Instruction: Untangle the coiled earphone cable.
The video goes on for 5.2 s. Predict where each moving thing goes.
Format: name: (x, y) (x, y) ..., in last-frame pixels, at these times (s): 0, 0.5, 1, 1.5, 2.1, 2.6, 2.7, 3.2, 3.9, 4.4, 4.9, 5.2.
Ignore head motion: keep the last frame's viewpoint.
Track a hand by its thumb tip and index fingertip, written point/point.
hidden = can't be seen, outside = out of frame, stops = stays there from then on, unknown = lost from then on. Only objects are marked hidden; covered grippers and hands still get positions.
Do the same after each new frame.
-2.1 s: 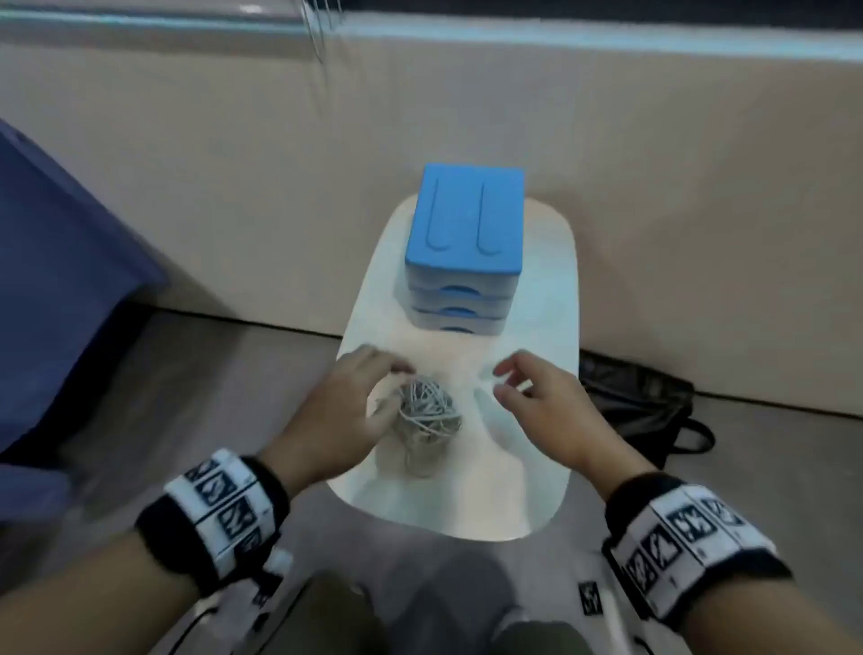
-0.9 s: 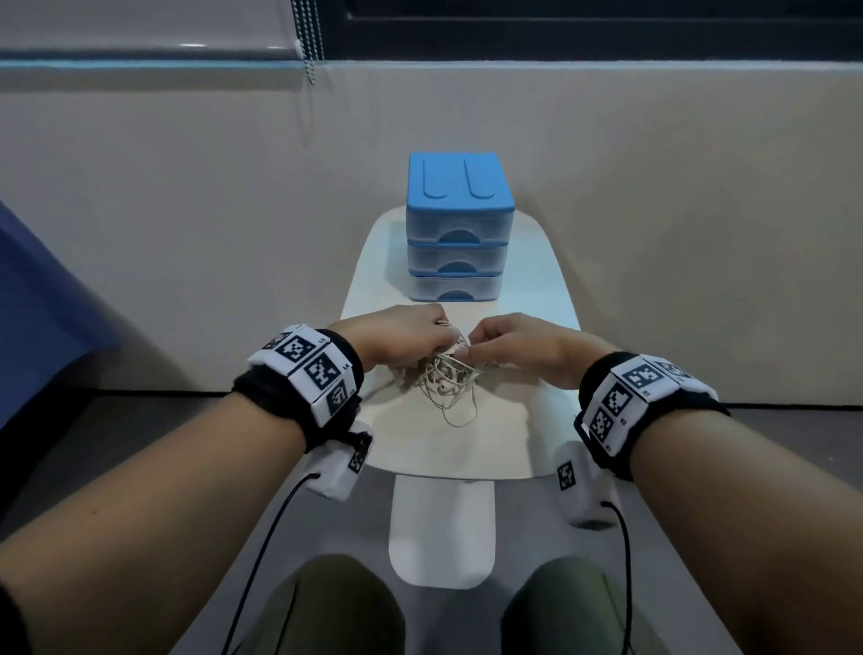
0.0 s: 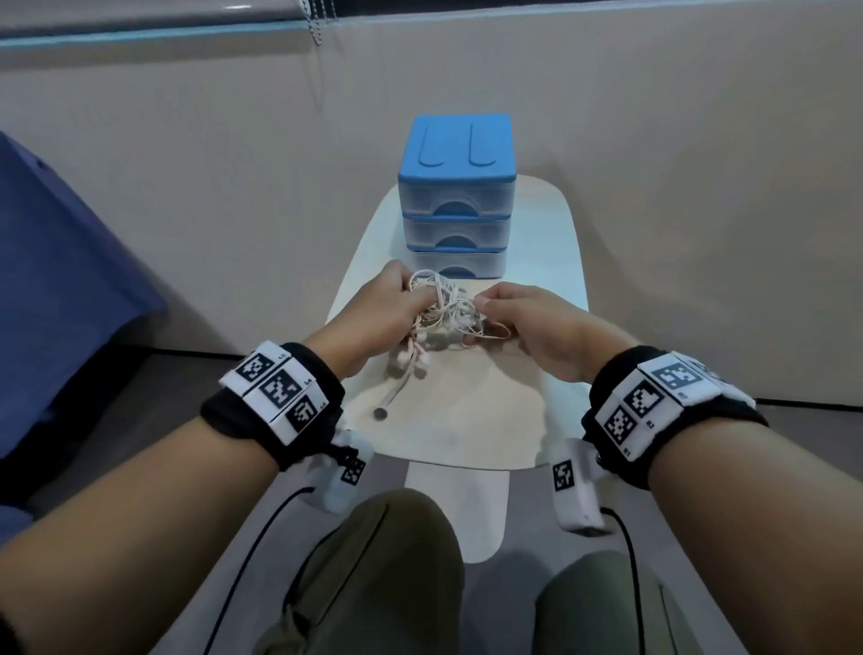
tangled white earphone cable: (448, 315) (442, 329) (441, 339) (451, 374) (461, 375) (452, 379) (454, 383) (447, 388) (439, 401) (436, 407) (442, 391) (450, 395)
left hand: (435, 294)/(421, 295) (429, 311)/(425, 311) (418, 347)/(420, 323) (456, 351)/(449, 339) (466, 353)/(467, 351) (437, 378)/(449, 347) (453, 399)/(461, 350) (430, 376)/(440, 336) (442, 364)/(429, 363) (444, 363)/(430, 367) (413, 336)/(413, 330) (451, 381)/(444, 373)
right hand: (474, 308)/(475, 314) (474, 332)/(474, 325) (480, 334)/(476, 313) (485, 374)/(488, 337) (491, 373)/(489, 324) (482, 349)/(471, 351) (475, 366)/(471, 358) (483, 383)/(479, 366) (442, 373)/(468, 375) (443, 361)/(454, 382) (471, 328)/(471, 338) (468, 333)/(478, 299)

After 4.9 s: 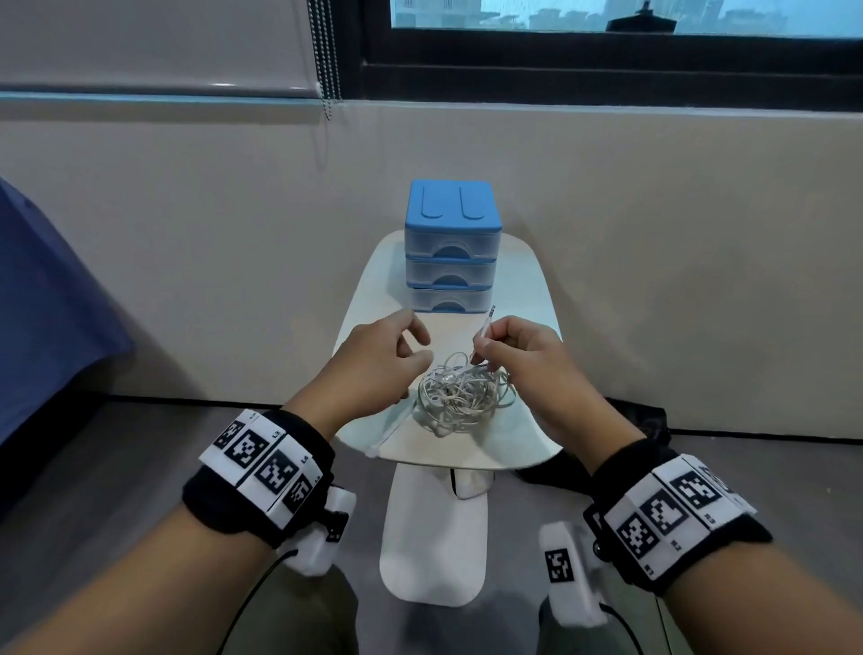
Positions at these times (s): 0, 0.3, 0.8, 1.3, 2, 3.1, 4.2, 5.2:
tangled white earphone cable: (458, 394) (465, 397) (454, 394) (456, 401) (457, 383) (453, 400) (441, 403) (444, 395)
left hand: (428, 352)/(428, 347) (463, 389)/(457, 381) (445, 361)/(442, 365) (447, 377)/(439, 375) (430, 349)/(443, 342) (444, 352)/(442, 355) (424, 359)/(429, 367) (420, 354)/(435, 353)
right hand: (478, 344)/(479, 352) (474, 350)/(482, 322) (458, 357)/(460, 357) (454, 373)/(454, 369) (456, 328)/(459, 337) (463, 338)/(466, 346) (451, 363)/(443, 368) (433, 345)/(457, 359)

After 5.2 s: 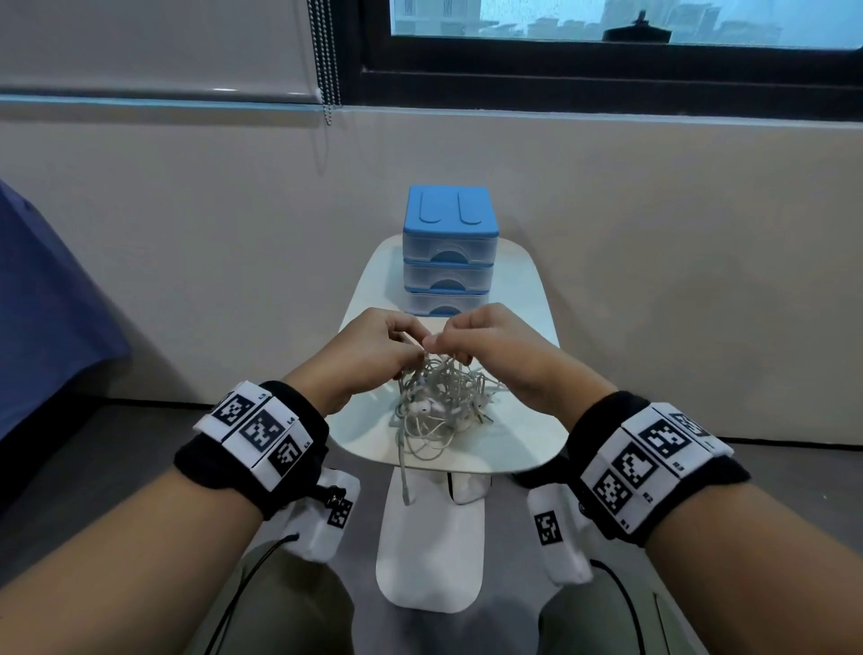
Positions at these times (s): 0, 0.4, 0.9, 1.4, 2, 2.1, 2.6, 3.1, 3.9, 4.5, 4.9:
tangled white earphone cable: (441, 398) (444, 395) (449, 397) stops
left hand: (418, 357)/(432, 357) (417, 358)/(422, 333) (435, 381)/(435, 372) (437, 373)/(433, 373) (445, 340)/(441, 345) (450, 342)/(446, 347) (452, 339)/(448, 344) (461, 350)/(454, 336) (446, 348)/(433, 323) (442, 346)/(430, 320) (446, 344)/(443, 320)
right hand: (430, 349)/(454, 363) (461, 315)/(446, 325) (467, 318)/(468, 324) (472, 323)/(486, 327) (481, 299)/(480, 304) (468, 305)/(470, 309) (450, 319)/(457, 309) (452, 324)/(460, 305) (444, 361)/(461, 338) (443, 354)/(451, 353) (450, 351)/(453, 353)

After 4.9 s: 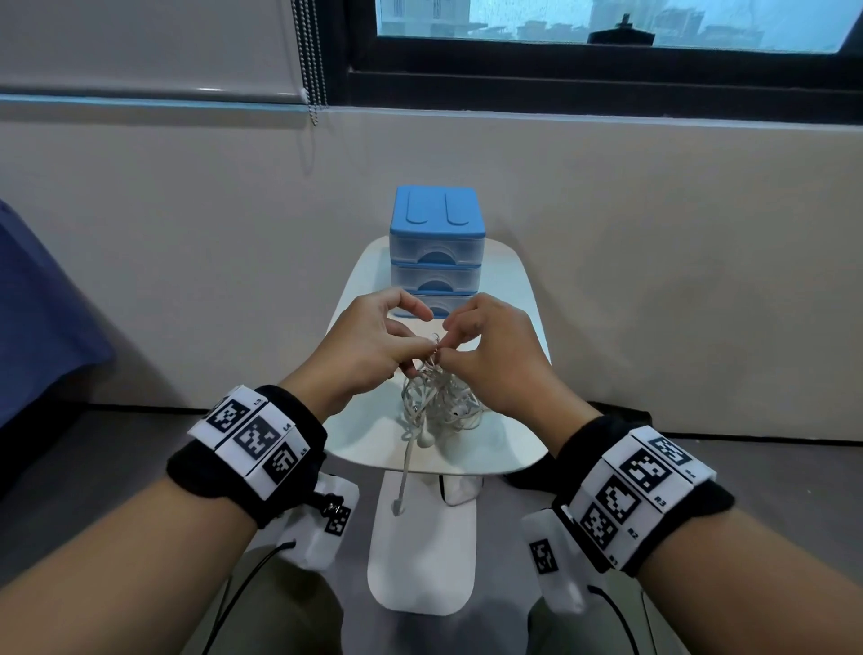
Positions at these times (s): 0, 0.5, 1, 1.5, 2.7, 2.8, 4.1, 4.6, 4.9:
tangled white earphone cable: (440, 397) (445, 390) (433, 388) (434, 402) (420, 402) (420, 400) (430, 403) stops
left hand: (433, 346)/(430, 322) (435, 353)/(446, 349) (421, 352)/(429, 349) (441, 394)/(442, 383) (413, 367)/(413, 362) (411, 365)/(411, 361) (428, 343)/(424, 295) (438, 350)/(442, 369) (437, 354)/(439, 361)
right hand: (437, 352)/(440, 354) (453, 322)/(457, 327) (465, 284)/(459, 292) (446, 312)/(439, 312) (427, 394)/(424, 379) (433, 389)/(428, 380) (435, 349)/(463, 367) (438, 324)/(454, 373) (466, 288)/(461, 316)

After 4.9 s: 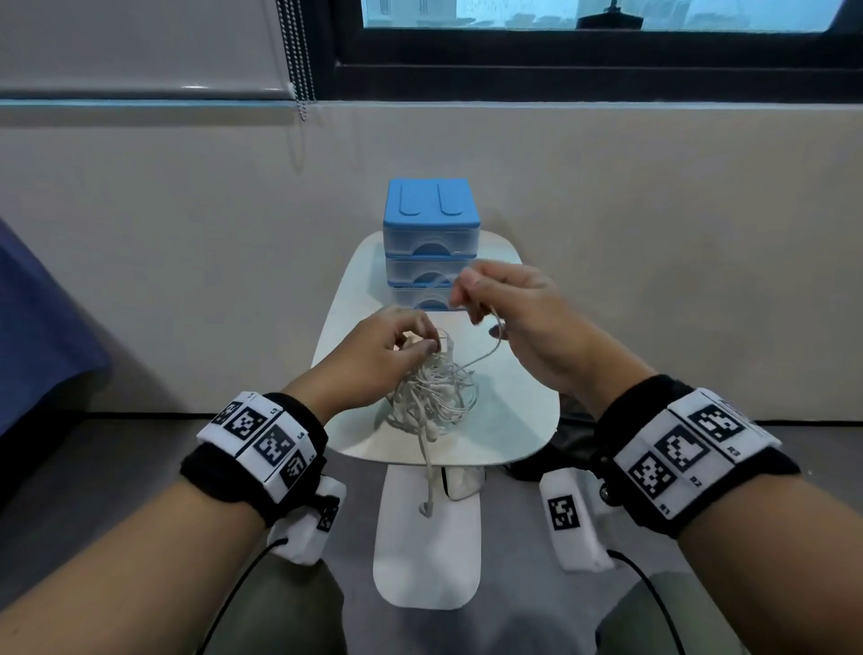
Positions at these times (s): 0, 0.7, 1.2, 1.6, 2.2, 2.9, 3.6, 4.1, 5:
tangled white earphone cable: (433, 393) (428, 397) (424, 402) (427, 399) (423, 402) (425, 400) (418, 390) (413, 400) (422, 405)
left hand: (435, 345)/(437, 352) (439, 389)/(434, 384) (436, 371)/(430, 372) (426, 378)/(429, 366) (431, 382)/(431, 373) (428, 375)/(424, 375) (417, 336)/(415, 343) (421, 343)/(431, 355) (413, 364)/(438, 323)
right hand: (462, 277)/(458, 305) (510, 315)/(519, 298) (447, 389)/(456, 384) (459, 365)/(463, 382) (441, 368)/(437, 377) (432, 356)/(432, 329) (433, 328)/(446, 338) (453, 292)/(447, 302) (487, 236)/(484, 257)

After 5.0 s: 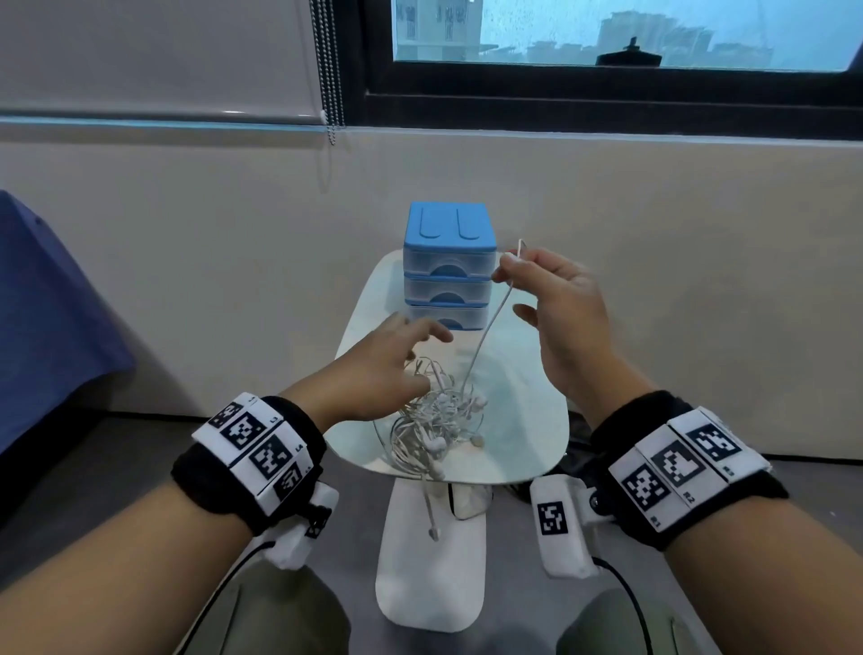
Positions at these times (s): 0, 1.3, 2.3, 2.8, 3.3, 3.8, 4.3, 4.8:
tangled white earphone cable: (434, 420) (423, 427) (410, 400) (409, 432) (404, 431) (404, 424) (408, 420) (418, 422)
left hand: (426, 380)/(452, 341) (446, 351)/(422, 354) (429, 335)/(413, 338) (414, 368)/(422, 390) (398, 386)/(418, 387) (400, 372)/(421, 372) (415, 350)/(425, 349) (418, 360)/(437, 324)
right hand: (503, 261)/(499, 281) (433, 342)/(456, 378) (468, 338)/(474, 343) (462, 410)/(465, 415) (432, 402)/(443, 403) (445, 395)/(442, 386) (460, 334)/(466, 334) (451, 352)/(453, 358)

